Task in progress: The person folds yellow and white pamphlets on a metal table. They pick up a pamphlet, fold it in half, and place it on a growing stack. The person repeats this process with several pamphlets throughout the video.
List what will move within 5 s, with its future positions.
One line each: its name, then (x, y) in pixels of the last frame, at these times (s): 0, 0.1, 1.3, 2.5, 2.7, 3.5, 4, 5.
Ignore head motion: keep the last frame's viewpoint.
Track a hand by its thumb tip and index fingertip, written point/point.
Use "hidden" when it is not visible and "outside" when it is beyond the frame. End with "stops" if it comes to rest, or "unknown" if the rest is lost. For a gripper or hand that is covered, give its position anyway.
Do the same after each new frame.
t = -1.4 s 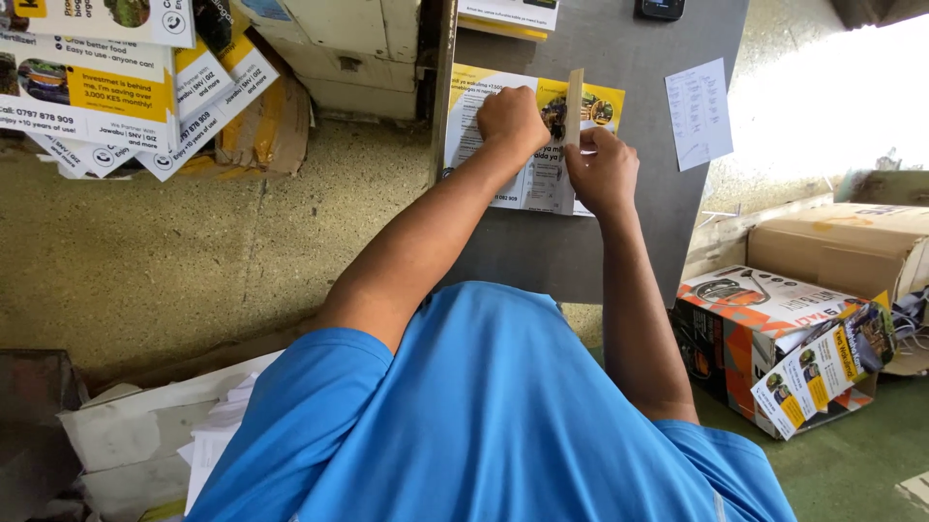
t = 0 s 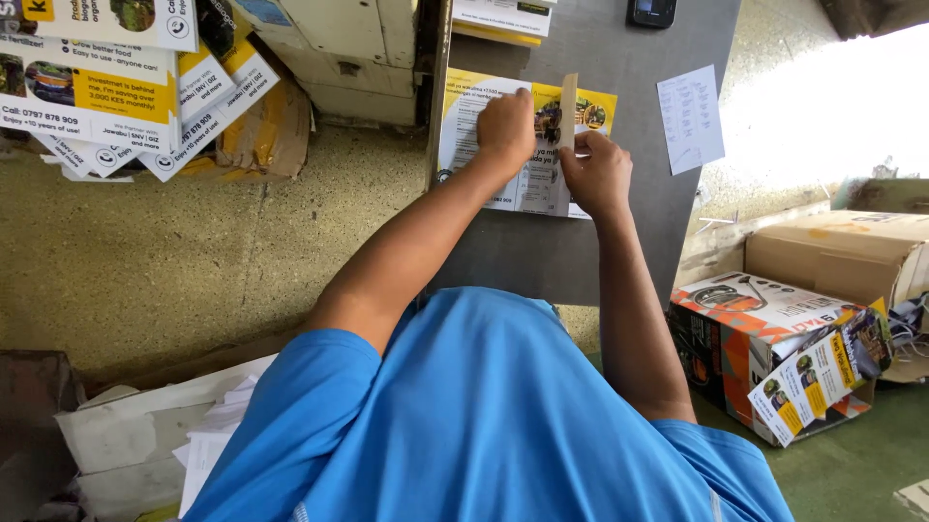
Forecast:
bundle of yellow and white pamphlets: (566, 130) (567, 134) outside outside stops
bundle of yellow and white pamphlets: (582, 129) (582, 129) (585, 151) (560, 265) (560, 284) (611, 95) outside outside
left hand: (512, 117)/(522, 115) (558, 121)/(544, 134) (594, 193)/(588, 162) (547, 307)/(529, 307) (543, 318)/(531, 310) (592, 151)/(569, 145) (502, 14)/(492, 28) (505, 286)/(501, 282)
right hand: (566, 150)/(568, 149) (563, 152)/(572, 147) outside (577, 242)/(566, 207) (574, 264)/(558, 233) (637, 120)/(642, 108) outside (515, 132)/(521, 92)

